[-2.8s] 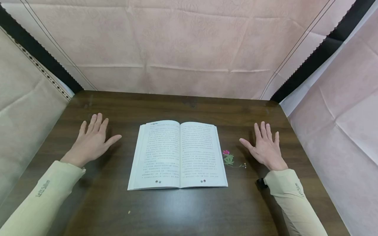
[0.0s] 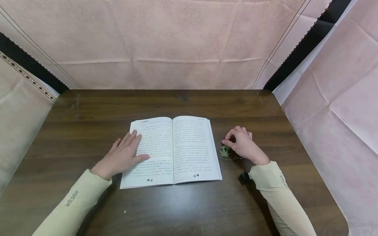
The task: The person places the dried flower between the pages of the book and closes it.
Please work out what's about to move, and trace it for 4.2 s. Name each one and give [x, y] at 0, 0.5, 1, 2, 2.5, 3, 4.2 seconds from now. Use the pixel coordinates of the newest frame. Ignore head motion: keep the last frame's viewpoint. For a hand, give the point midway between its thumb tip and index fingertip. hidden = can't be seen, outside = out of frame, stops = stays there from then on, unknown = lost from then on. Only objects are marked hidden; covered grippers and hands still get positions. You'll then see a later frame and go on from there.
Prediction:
pink dried flower: [223, 142] [227, 136] [222, 133] [205, 140] [198, 143] stops
right hand: [223, 143] [228, 138] [224, 137] [206, 142] [199, 145] [198, 147] [197, 148]

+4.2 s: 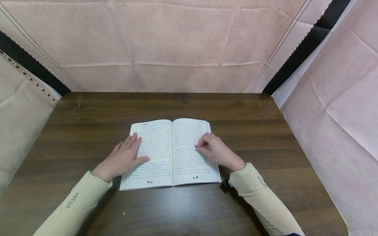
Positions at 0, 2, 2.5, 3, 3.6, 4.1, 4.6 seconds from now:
right hand: [196, 150] [195, 148] [195, 149] [203, 143] [224, 139] stops

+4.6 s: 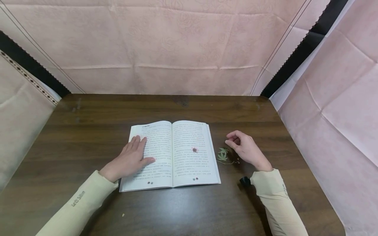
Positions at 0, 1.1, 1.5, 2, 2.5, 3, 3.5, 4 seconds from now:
left hand: [148, 149] [153, 140] [150, 136] [150, 134] [162, 153] [169, 154] [170, 158] [164, 155]
right hand: [225, 141] [225, 141] [225, 142] [226, 143] [229, 148] [228, 150] stops

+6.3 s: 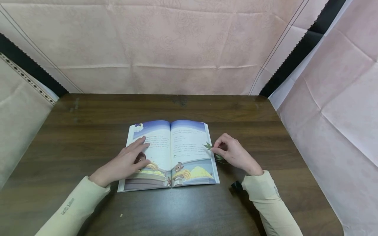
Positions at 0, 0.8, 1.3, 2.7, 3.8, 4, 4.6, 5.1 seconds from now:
green pressed leaf: [208, 146] [200, 152] [195, 155] stops
right hand: [212, 150] [204, 156] [200, 160] [199, 159] [201, 157] stops

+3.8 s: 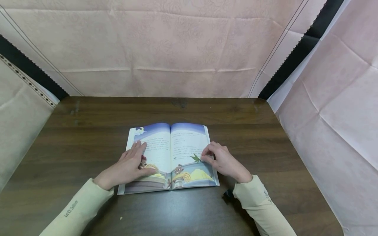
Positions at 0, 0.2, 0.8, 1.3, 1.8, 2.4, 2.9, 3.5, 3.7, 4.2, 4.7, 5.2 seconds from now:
right hand: [201, 159] [201, 159] [202, 158] [202, 158] [203, 155] [205, 155] [205, 155] [207, 154] [207, 154] [207, 154] [208, 154] [217, 152]

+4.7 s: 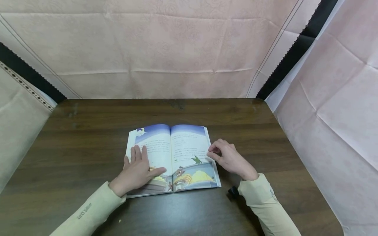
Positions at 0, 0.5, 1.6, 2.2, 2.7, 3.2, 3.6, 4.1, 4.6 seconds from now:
green pressed leaf: hidden [220, 160] [219, 159] [219, 160] [219, 160] [219, 150] [209, 149] [200, 157] [198, 159]
left hand: [152, 157] [153, 157] [158, 150] [150, 139] [172, 163] [178, 181] [171, 173] [154, 164] [143, 158]
right hand: [208, 155] [217, 152] [221, 158] [221, 158] [222, 158] [222, 150] [214, 150] [205, 159] [202, 160]

